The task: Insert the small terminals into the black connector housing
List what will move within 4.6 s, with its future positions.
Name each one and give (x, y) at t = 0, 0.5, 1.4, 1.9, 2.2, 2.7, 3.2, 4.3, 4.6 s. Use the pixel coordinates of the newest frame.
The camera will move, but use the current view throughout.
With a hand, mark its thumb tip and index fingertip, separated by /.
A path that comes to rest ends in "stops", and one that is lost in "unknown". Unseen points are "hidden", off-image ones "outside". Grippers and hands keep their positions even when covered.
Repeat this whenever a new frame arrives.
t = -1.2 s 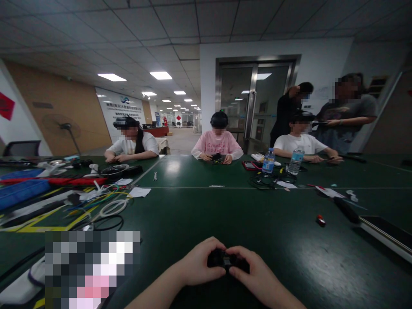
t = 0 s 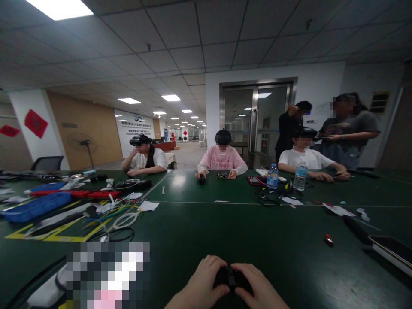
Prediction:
right hand: (238, 289)/(230, 269) (240, 292)/(230, 269) (235, 288)/(229, 269) (236, 289)/(230, 280) stops

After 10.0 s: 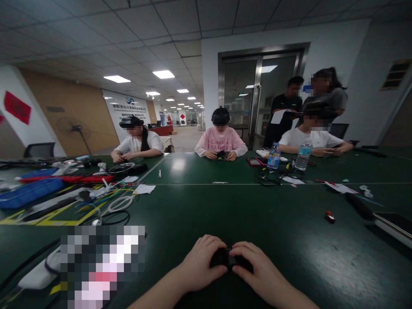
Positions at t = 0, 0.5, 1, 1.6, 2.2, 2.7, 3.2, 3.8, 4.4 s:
small grey terminal: (232, 260) (232, 260) (232, 259) (232, 260) (232, 260) (233, 258) (246, 237) (253, 232) (250, 236)
right hand: (236, 268)/(228, 258) (236, 269)/(228, 258) (235, 267)/(229, 259) (236, 267)/(228, 259) (236, 267)/(229, 259) (237, 264)/(230, 256) (248, 240)/(245, 231) (257, 235)/(251, 227) (254, 237)/(248, 230)

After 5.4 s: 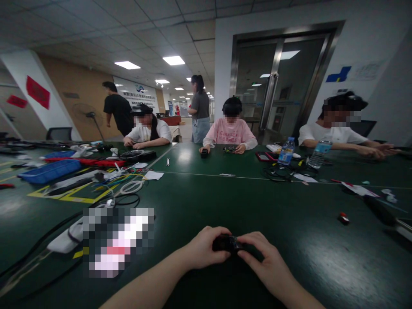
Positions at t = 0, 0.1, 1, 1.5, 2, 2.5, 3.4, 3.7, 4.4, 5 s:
black connector housing: (225, 243) (225, 243) (229, 241) (230, 227) (231, 234) (237, 231) (234, 239) stops
small grey terminal: (236, 245) (234, 248) (235, 245) (235, 231) (234, 236) (239, 231) (239, 243) (239, 244) (266, 221) (271, 217)
left hand: (227, 257)/(232, 237) (227, 256)/(231, 237) (228, 254)/(231, 231) (230, 229)/(229, 217) (219, 219)/(241, 225) (224, 220)/(236, 223) (237, 254)/(235, 232) stops
right hand: (241, 252)/(234, 242) (238, 256)/(231, 246) (241, 252)/(235, 233) (239, 234)/(233, 228) (241, 244)/(234, 234) (247, 239)/(242, 222) (241, 250)/(237, 240) (241, 250)/(237, 242) (270, 222)/(266, 214) (277, 218)/(269, 217)

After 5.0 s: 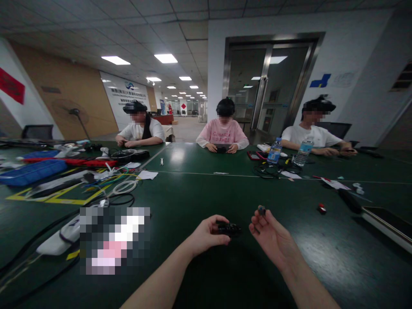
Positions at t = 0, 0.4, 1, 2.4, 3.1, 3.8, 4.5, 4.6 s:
small grey terminal: (261, 209) (256, 213) (234, 234) (230, 233) stops
right hand: (267, 210)/(260, 210) (260, 215)/(255, 210) (236, 240)/(231, 233) (235, 241)/(228, 230) (235, 242)/(228, 230) (235, 238)/(231, 227) stops

